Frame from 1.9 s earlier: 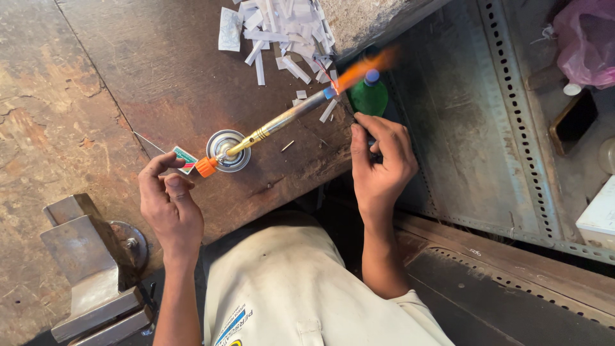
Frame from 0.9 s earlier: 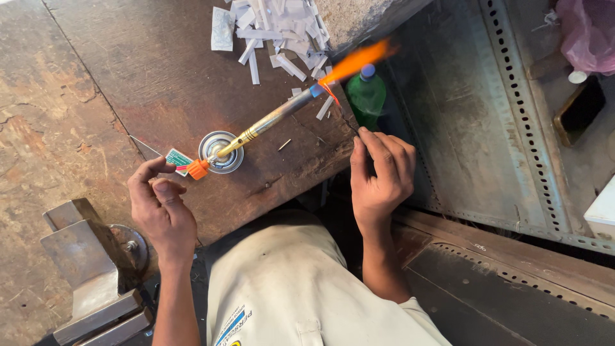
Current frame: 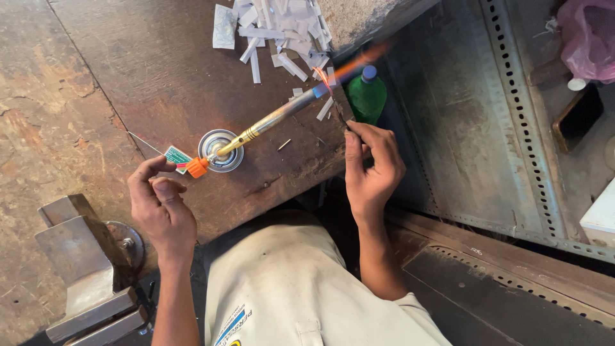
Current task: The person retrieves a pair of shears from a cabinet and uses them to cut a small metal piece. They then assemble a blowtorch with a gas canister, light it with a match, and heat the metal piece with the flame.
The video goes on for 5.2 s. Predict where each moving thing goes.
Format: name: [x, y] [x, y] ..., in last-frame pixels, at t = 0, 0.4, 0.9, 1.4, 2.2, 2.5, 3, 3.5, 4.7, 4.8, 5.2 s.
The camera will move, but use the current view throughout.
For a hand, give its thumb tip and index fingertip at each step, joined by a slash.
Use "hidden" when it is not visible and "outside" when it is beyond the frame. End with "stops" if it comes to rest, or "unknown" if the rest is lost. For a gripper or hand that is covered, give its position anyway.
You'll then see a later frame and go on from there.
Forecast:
thin metal wire piece: [333, 98] [330, 86] [324, 92] [323, 88] [332, 93] [337, 97] [340, 112] [348, 112] hidden hidden hidden
left hand: [161, 178]/[160, 160] [158, 181]/[158, 163] [159, 180]/[159, 162] [154, 181]/[156, 163] [156, 178]/[157, 161] [157, 178]/[158, 160] [157, 177]/[158, 160] [175, 177]/[166, 167] [207, 163]/[189, 151] [207, 165]/[189, 151] [202, 165]/[190, 151]
right hand: [349, 134]/[352, 125] [348, 123]/[340, 116] [345, 128]/[332, 126] [345, 123]/[328, 126] [349, 125]/[336, 122] [348, 129]/[346, 120] [353, 139]/[356, 129] [355, 143]/[360, 135] [280, 142]/[284, 128] [272, 152]/[278, 134] [212, 178]/[231, 125]

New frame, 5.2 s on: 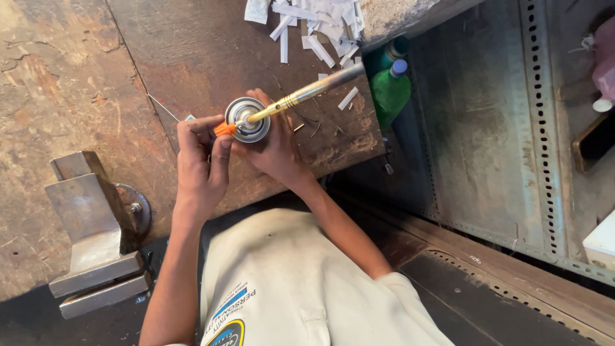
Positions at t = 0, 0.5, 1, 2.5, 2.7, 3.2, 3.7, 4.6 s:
brass blowtorch head with orange knob: [288, 101] [266, 97] [267, 119] [216, 116] [220, 105] [221, 111] stops
gas canister: [248, 122] [234, 146] [245, 176] [202, 148] [206, 138] stops
small green and red matchbox: [189, 119] [189, 119] [189, 119] [301, 192] [322, 201] [320, 191] [321, 181] [296, 204]
metal workbench drawer: hidden hidden hidden hidden hidden hidden [296, 188] [299, 202]
left hand: [227, 135]/[216, 119] [207, 161]/[191, 150] [266, 206]/[227, 149] [232, 152]/[179, 127] [239, 146]/[182, 117] [245, 217]/[234, 208] [266, 184]/[258, 176] [270, 230]/[265, 219]
right hand: [231, 151]/[259, 98] [218, 171]/[244, 123] [233, 203]/[252, 149] [299, 204]/[310, 185] [316, 208]/[324, 190] [323, 192]/[318, 175] [328, 179]/[324, 167] [308, 198]/[309, 189]

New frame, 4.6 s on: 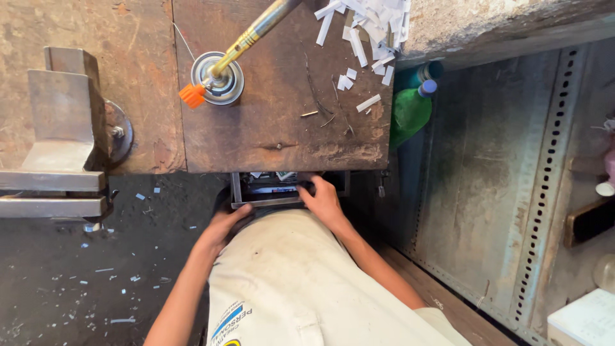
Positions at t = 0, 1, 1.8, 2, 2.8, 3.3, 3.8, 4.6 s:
brass blowtorch head with orange knob: [245, 42] [245, 42] [245, 42] [245, 42] [245, 42] [248, 42] [245, 37] outside
gas canister: [218, 80] [218, 80] [218, 80] [218, 80] [218, 80] [215, 83] [214, 83] [235, 79]
metal workbench drawer: [286, 189] [241, 181] hidden hidden hidden hidden hidden hidden
left hand: [248, 207]/[246, 196] [225, 194]/[223, 184] [214, 168]/[211, 159] [222, 169]/[216, 160] [225, 140]/[182, 93] [225, 109]/[190, 59] [234, 106]/[191, 59] [264, 87]/[211, 65]
right hand: [298, 188]/[301, 179] [253, 173]/[249, 164] [303, 117]/[304, 106] [303, 114]/[303, 104] [322, 140]/[324, 133] [299, 125]/[300, 114] [269, 121]/[275, 101] [246, 78]/[258, 37]

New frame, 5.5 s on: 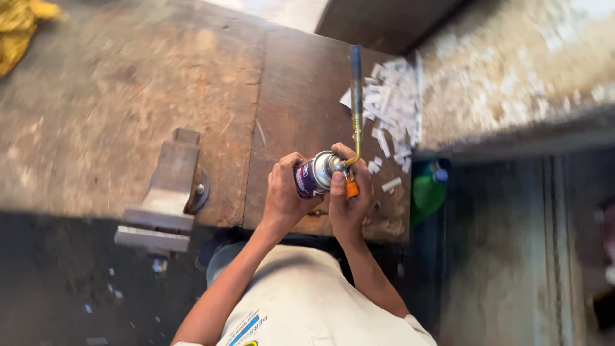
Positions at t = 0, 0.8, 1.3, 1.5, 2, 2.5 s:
brass blowtorch head with orange knob: [357, 123] outside outside outside outside outside
gas canister: [316, 175] [269, 294] outside outside outside outside
left hand: [321, 192]/[300, 159] [268, 319]/[285, 274] outside outside outside outside
right hand: [338, 173]/[342, 151] outside outside outside outside outside

